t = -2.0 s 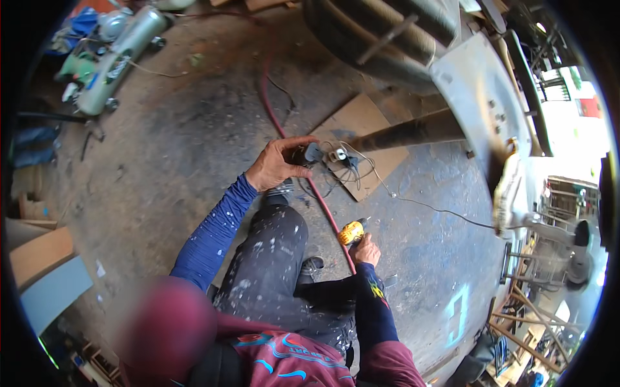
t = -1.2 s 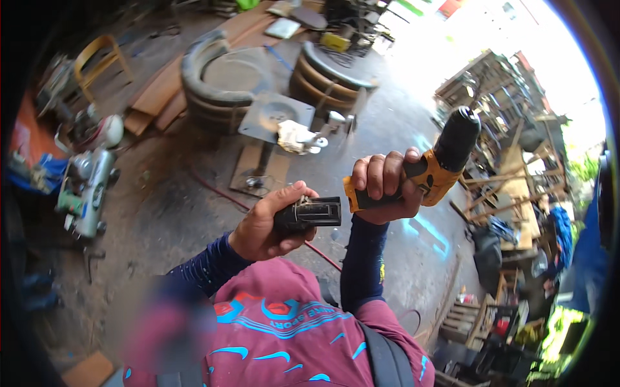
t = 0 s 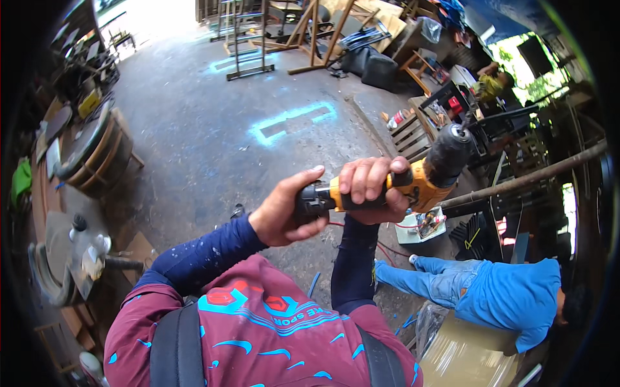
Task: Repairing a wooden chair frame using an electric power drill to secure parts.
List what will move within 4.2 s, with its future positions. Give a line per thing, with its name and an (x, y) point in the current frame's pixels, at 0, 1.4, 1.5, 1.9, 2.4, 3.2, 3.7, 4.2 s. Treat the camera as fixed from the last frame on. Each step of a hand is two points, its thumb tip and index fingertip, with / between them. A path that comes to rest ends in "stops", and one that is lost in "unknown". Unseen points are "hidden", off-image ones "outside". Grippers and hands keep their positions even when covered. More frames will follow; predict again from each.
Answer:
yellow and black cordless drill: (428, 182) (441, 124) (442, 126) (449, 132) (447, 122) (434, 103) (439, 100) (442, 92)
black drill battery pack: (313, 202) (430, 122) hidden hidden hidden hidden hidden hidden
left hand: (319, 169)/(328, 210) (436, 102)/(436, 108) (442, 110)/(441, 116) (454, 124)/(453, 128) (440, 112)/(442, 116) (449, 79)/(449, 82) (462, 97)/(459, 98) (457, 96)/(457, 97)
right hand: (393, 198)/(397, 164) (435, 117)/(434, 118) (437, 121)/(437, 123) (446, 129)/(447, 129) (445, 122)/(447, 120) (430, 97)/(429, 98) (431, 95)/(435, 94) (442, 92)/(439, 89)

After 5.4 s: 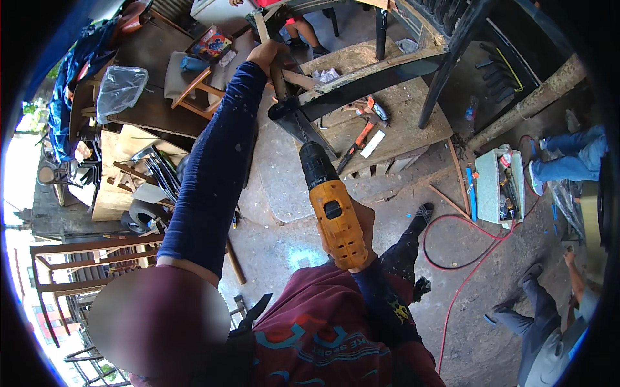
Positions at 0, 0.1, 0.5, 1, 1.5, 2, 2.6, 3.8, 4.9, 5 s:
yellow and black cordless drill: (332, 210) (334, 211) (356, 211) (365, 219) (371, 225) (367, 224) (377, 228) (373, 220) (368, 213) (366, 214)
left hand: (287, 45)/(286, 50) (285, 48)/(285, 53) (287, 45)/(288, 50) (290, 46)/(288, 47) (293, 52)/(282, 40) stops
right hand: (345, 202)/(324, 200) (339, 206)/(326, 202) (369, 205)/(342, 204) (330, 234)/(330, 220) (334, 232)/(338, 228) (331, 231)/(338, 231) (345, 229)/(350, 228) (348, 219)/(345, 214) (347, 204)/(347, 205) (348, 204)/(348, 204)

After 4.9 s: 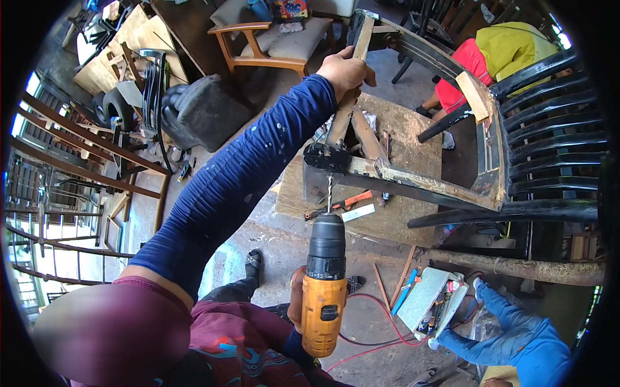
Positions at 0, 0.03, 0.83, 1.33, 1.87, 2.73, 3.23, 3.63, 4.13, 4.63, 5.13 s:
yellow and black cordless drill: (325, 294) (323, 294) (322, 291) (325, 290) (325, 279) (310, 314) (297, 286) (306, 284) (306, 283) (292, 279) (302, 287)
left hand: (374, 80)/(369, 57) (374, 80)/(369, 57) (372, 75)/(369, 62) (373, 85)/(369, 56) (370, 76)/(368, 62) (360, 63)/(359, 68) (354, 60)/(352, 67) (368, 73)/(363, 71) (377, 78)/(370, 69) (383, 51)/(369, 59) (388, 48)/(377, 55)
right hand: (310, 273)/(310, 274) (311, 274)/(311, 274) (298, 270)/(299, 269) (303, 268)/(305, 268) (298, 271)/(305, 267) (293, 307)/(294, 303) (294, 284)/(286, 279) (324, 284)/(299, 282) (300, 286)/(292, 266) (308, 278)/(282, 268) (312, 301)/(294, 284)

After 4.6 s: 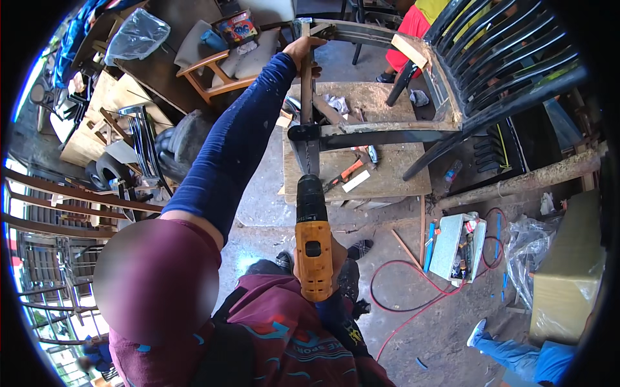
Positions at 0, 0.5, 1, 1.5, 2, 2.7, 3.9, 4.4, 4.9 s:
yellow and black cordless drill: (313, 242) (322, 241) (317, 250) (317, 250) (318, 252) (319, 263) (325, 261) (323, 259) (320, 257)
left hand: (324, 44)/(317, 54) (328, 40)/(322, 48) (320, 40)/(318, 46) (319, 41)/(319, 46) (323, 39)/(324, 44) (322, 41)/(320, 45) (311, 49)/(315, 50) stops
right hand: (325, 235)/(303, 237) (333, 249)/(314, 241) (338, 258)/(308, 250) (330, 276)/(306, 277) (333, 282)/(303, 279) (329, 271)/(307, 260) (299, 251)/(312, 239) stops

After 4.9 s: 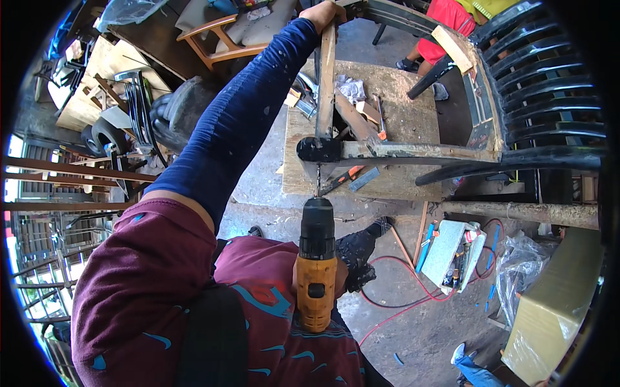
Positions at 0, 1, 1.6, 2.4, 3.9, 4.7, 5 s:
yellow and black cordless drill: (316, 272) (318, 269) (309, 270) (308, 274) (307, 273) (303, 265) (302, 258)
left hand: (334, 20)/(336, 23) (336, 17)/(337, 18) (328, 20)/(328, 20) (325, 18)/(329, 20) (329, 19)/(335, 21) (333, 9)/(335, 15) (336, 7)/(335, 16)
right hand: (292, 261)/(306, 253) (293, 271)/(302, 262) (295, 274)/(293, 268) (286, 260)/(306, 256) (291, 261)/(303, 255) (283, 257)/(296, 248) (284, 258)/(289, 246)

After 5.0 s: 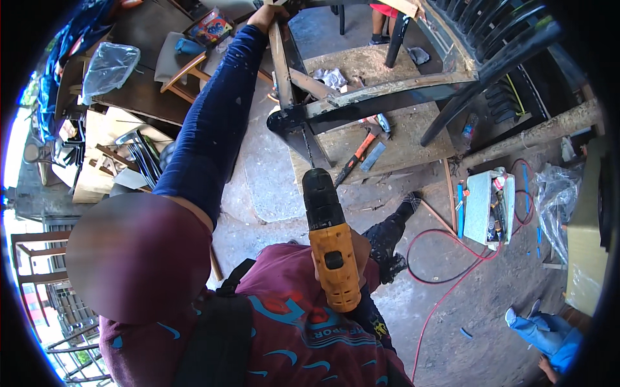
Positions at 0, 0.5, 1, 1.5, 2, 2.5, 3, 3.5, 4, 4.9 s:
yellow and black cordless drill: (331, 247) (325, 243) (309, 241) (306, 239) (340, 260) (337, 250) (326, 230) (317, 234) (310, 235) (306, 247)
left hand: (282, 12)/(285, 20) (286, 14)/(285, 19) (286, 12)/(289, 19) (288, 11)/(290, 18) (269, 2)/(271, 14) (296, 124)/(282, 88) (247, 53)/(259, 43) (288, 16)/(293, 26) (282, 16)/(290, 22) (274, 22)/(278, 26)
right hand: (313, 251)/(316, 239) (308, 245)/(318, 223) (298, 238)/(313, 225) (296, 234)/(310, 220) (323, 256)/(330, 243) (335, 249)/(338, 237) (326, 224)/(311, 222) (316, 230)/(308, 221) (310, 233)/(301, 224) (297, 241)/(310, 228)

